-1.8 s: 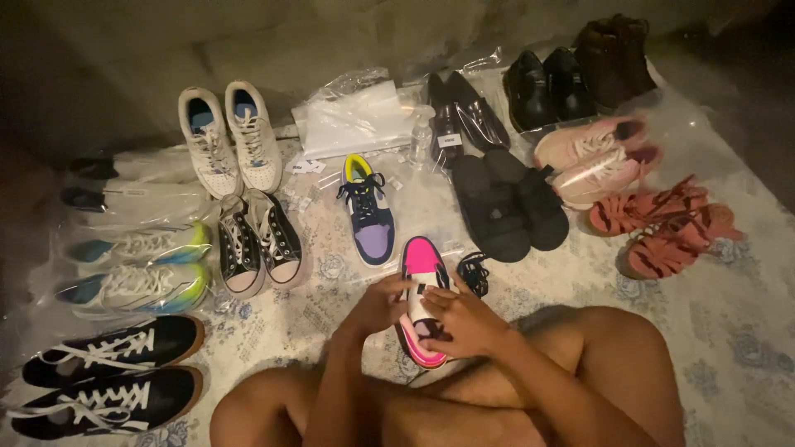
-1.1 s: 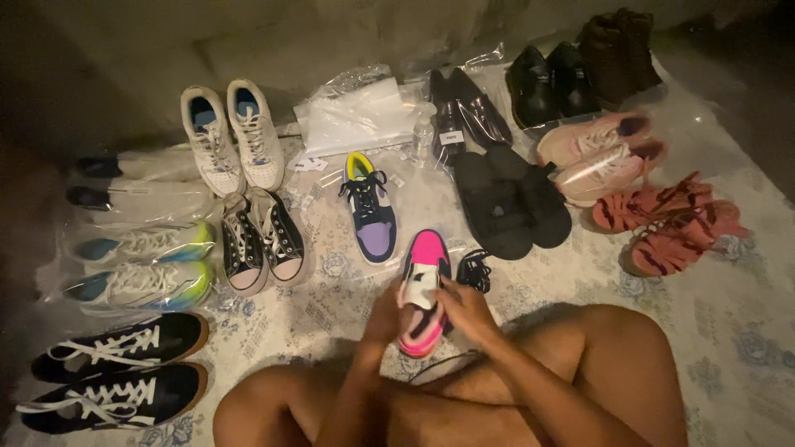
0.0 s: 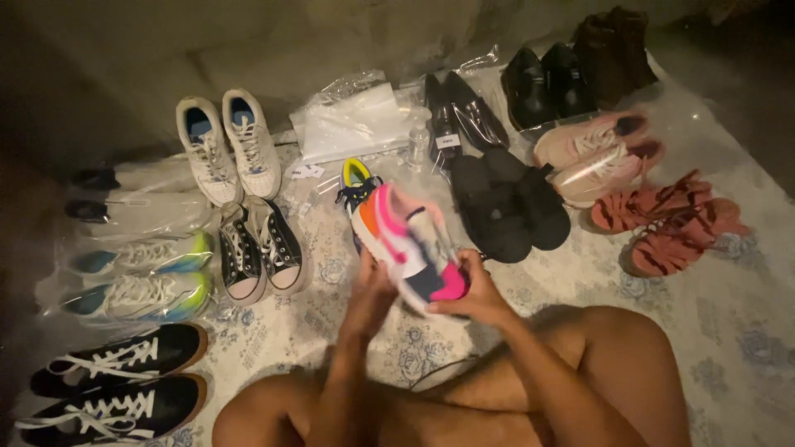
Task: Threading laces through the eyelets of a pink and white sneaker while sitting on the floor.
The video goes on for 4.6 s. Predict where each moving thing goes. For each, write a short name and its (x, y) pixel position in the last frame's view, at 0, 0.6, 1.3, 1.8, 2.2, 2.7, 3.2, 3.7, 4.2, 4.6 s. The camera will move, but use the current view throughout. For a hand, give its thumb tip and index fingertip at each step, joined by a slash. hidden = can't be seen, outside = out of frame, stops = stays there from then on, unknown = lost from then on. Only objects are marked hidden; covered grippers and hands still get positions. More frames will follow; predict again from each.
pink, white and navy sneaker: (407, 248) (432, 267) (434, 266) (432, 265) stops
black shoelace: (474, 270) (474, 270) (470, 268) (465, 274) (443, 282) (403, 252) (429, 275) (427, 273) (417, 273) (407, 269)
left hand: (392, 259)/(378, 232) (435, 269)/(412, 243) (426, 274)/(408, 254) (417, 274)/(402, 254) (439, 294)/(440, 253) (360, 262)/(365, 261) (437, 285)/(433, 262) (398, 260)/(408, 267) (394, 262)/(403, 265) (299, 252)/(311, 256)
right hand: (427, 310)/(451, 261) (408, 316)/(444, 271) (443, 284)/(457, 271) (466, 284)/(470, 277) (452, 283)/(446, 267) (486, 251)/(483, 243) (483, 272)/(474, 270) (482, 262)/(498, 290) (448, 272)/(449, 286) (544, 232)/(551, 253)

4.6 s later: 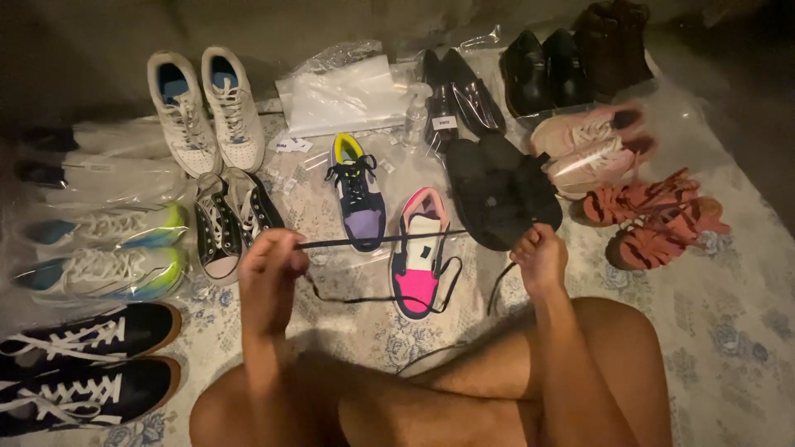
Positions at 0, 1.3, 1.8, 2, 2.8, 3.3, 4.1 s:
black shoelace: (404, 255) (396, 260) (343, 289) (422, 266) (374, 265) (397, 276) (406, 260)
left hand: (288, 234)/(300, 239) (280, 250)/(281, 236) (438, 283)/(441, 260) (415, 267)/(427, 255) (268, 257)/(269, 250) (344, 268)/(345, 278) (347, 248)/(350, 235)
right hand: (537, 221)/(543, 242) (469, 253)/(466, 268) (440, 265)/(438, 280) (442, 264)/(441, 277) (481, 243)/(484, 259) (465, 259)/(458, 263) (473, 265)/(471, 275)

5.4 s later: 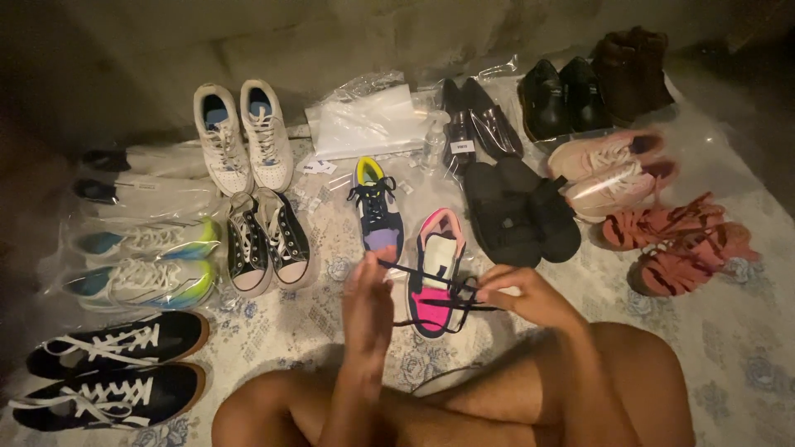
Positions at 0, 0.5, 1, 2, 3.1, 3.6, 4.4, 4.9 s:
black shoelace: (441, 291) (444, 290) (429, 281) (458, 292) (443, 300) (466, 298) (460, 318) (465, 312)
left hand: (371, 251)/(391, 244) (314, 250)/(334, 239) (417, 270)/(431, 264) (279, 260)/(291, 249) (387, 256)/(399, 250) (336, 261)/(341, 253) (403, 290)/(405, 290) (428, 283)/(430, 284)
right hand: (483, 299)/(479, 300) (515, 288)/(528, 287) (434, 294)/(432, 294) (539, 298)/(556, 298) (461, 296)/(462, 308) (496, 293)/(496, 305) (480, 338)/(489, 346) (487, 326)/(498, 334)

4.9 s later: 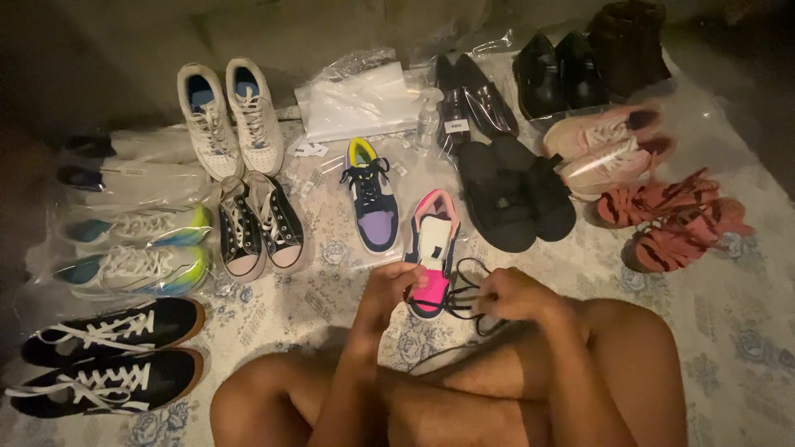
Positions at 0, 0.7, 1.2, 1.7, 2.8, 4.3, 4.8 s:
black shoelace: (460, 294) (499, 290) stops
left hand: (422, 267)/(424, 268) (425, 254)/(426, 248) (421, 258)/(420, 254) (419, 283)/(413, 274) (410, 275)/(415, 278) (395, 264)/(399, 266) (385, 254)/(396, 252)
right hand: (481, 308)/(492, 316) (426, 263)/(422, 259) (434, 267)/(429, 265) (435, 276)/(430, 280) (428, 273)/(422, 273) (431, 272)/(426, 278) (430, 276)/(427, 282)

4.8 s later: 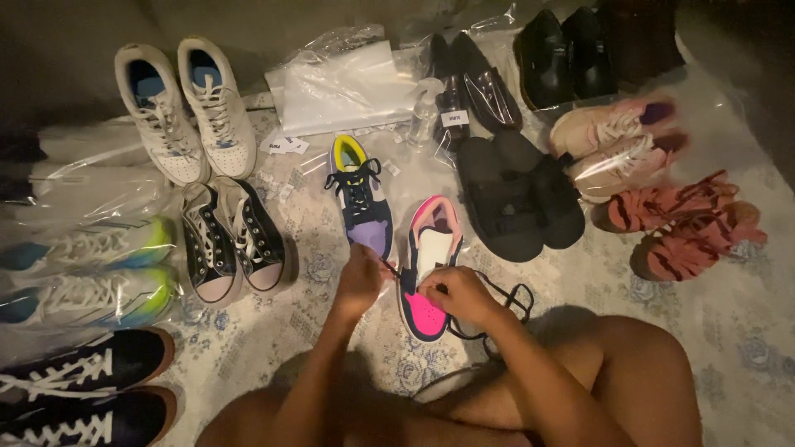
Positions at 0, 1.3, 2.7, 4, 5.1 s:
pink, white and navy sneaker: (430, 266) (439, 268) (448, 272) stops
black shoelace: (499, 300) (399, 290) (432, 291) (441, 285) (419, 286)
left hand: (376, 263)/(388, 258) (149, 279)/(142, 273) (406, 294)/(409, 280) (414, 281)/(411, 281) (383, 265)/(381, 283)
right hand: (429, 290)/(426, 296) (432, 289)/(434, 290) (483, 317)/(491, 320) (482, 290)/(480, 310) (481, 300)/(479, 319)

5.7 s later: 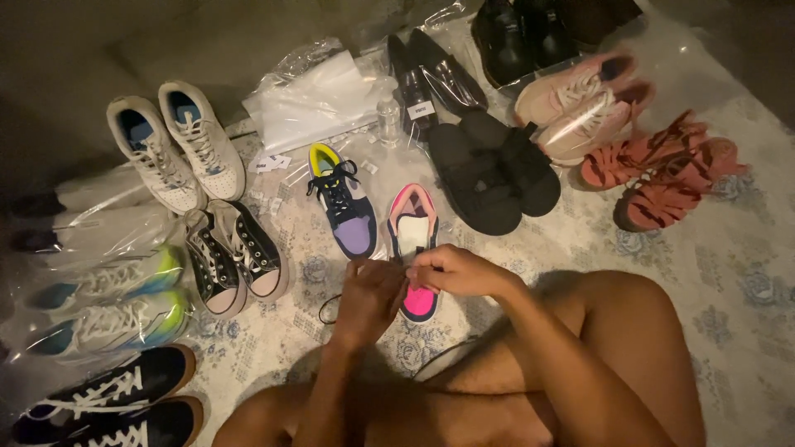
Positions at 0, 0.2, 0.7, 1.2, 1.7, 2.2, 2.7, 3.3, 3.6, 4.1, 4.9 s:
black shoelace: (400, 273) (393, 279) (356, 278) (326, 292) (354, 286) (379, 279) (327, 298) (336, 298) (338, 297) (341, 296) (345, 294)
left hand: (409, 280)/(407, 279) (379, 280)/(381, 278) (260, 281)/(267, 281) (394, 287)/(398, 300) (295, 284)/(305, 289) (382, 275)/(377, 257) (411, 281)/(411, 273) (412, 274)/(411, 281) (418, 271)/(425, 277) (426, 272)/(425, 277) (425, 276)/(424, 281)
right hand: (422, 277)/(426, 293) (423, 271)/(421, 290) (450, 246)/(449, 261) (413, 281)/(407, 294) (437, 262)/(433, 276) (431, 269)/(429, 279) (422, 279)/(424, 287) (437, 285)/(444, 267) (432, 296)/(439, 272) (435, 287)/(441, 269) (437, 283)/(440, 273)

